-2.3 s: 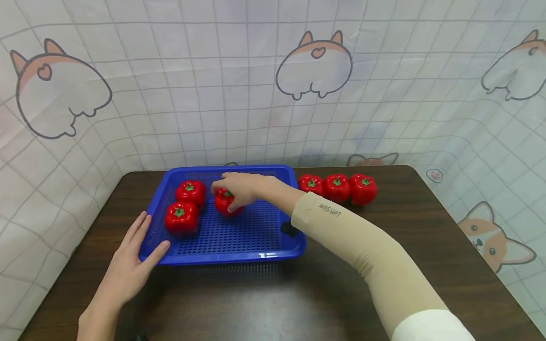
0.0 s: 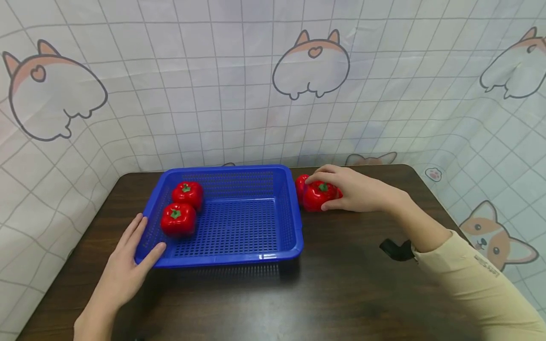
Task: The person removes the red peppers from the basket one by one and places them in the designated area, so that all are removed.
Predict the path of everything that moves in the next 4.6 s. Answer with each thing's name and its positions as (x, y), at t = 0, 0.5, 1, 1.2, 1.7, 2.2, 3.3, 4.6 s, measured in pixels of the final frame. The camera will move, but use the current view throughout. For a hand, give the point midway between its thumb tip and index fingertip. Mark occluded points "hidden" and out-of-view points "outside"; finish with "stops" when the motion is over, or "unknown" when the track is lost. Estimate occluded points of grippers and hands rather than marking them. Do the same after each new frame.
red bell pepper: (319, 196) (316, 206) (313, 211) stops
right hand: (311, 196) (310, 205) (309, 209) (308, 210) (308, 210) (303, 196) (238, 193) (181, 218)

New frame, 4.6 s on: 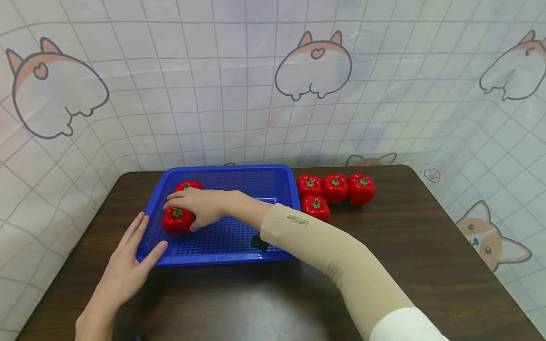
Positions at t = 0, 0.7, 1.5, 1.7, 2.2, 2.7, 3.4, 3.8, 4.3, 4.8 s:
red bell pepper: (179, 219) (186, 223) (204, 225) (210, 222) (230, 212) (254, 193) (293, 182) (314, 180) (337, 181) (346, 194)
right hand: (181, 217) (185, 228) (204, 224) (209, 222) (228, 214) (251, 196) (289, 185) (308, 181) (330, 182) (339, 194)

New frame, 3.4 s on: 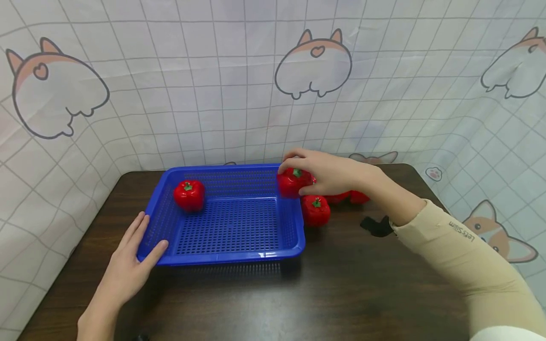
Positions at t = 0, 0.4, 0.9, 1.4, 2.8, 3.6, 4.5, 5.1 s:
red bell pepper: (293, 182) (314, 179) (337, 181) (347, 193) (343, 210) stops
right hand: (289, 184) (308, 180) (330, 182) (339, 193) (336, 210) (315, 189) (265, 184) (234, 188)

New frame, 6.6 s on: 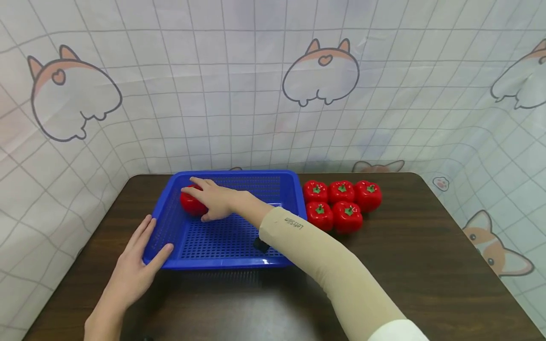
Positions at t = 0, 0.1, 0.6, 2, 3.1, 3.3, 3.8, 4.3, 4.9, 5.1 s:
red bell pepper: (195, 201) (194, 201) (196, 201) (221, 210) (248, 203) (255, 201) (280, 193) (305, 194) (341, 195) (354, 195)
right hand: (194, 204) (193, 204) (192, 204) (215, 212) (244, 206) (252, 204) (275, 198) (299, 197) (333, 197) (345, 197)

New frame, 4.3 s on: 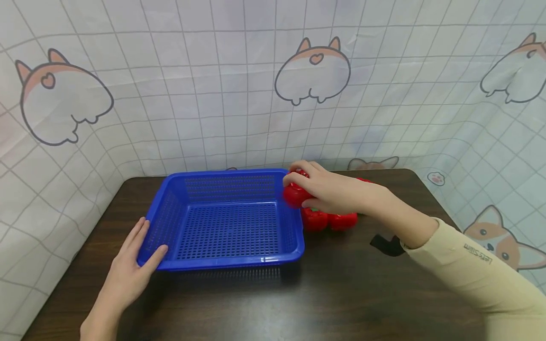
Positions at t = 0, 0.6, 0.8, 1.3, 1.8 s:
red bell pepper: (298, 191) (334, 191) (347, 192) (370, 194) (376, 203)
right hand: (293, 195) (327, 194) (339, 194) (360, 196) (366, 204)

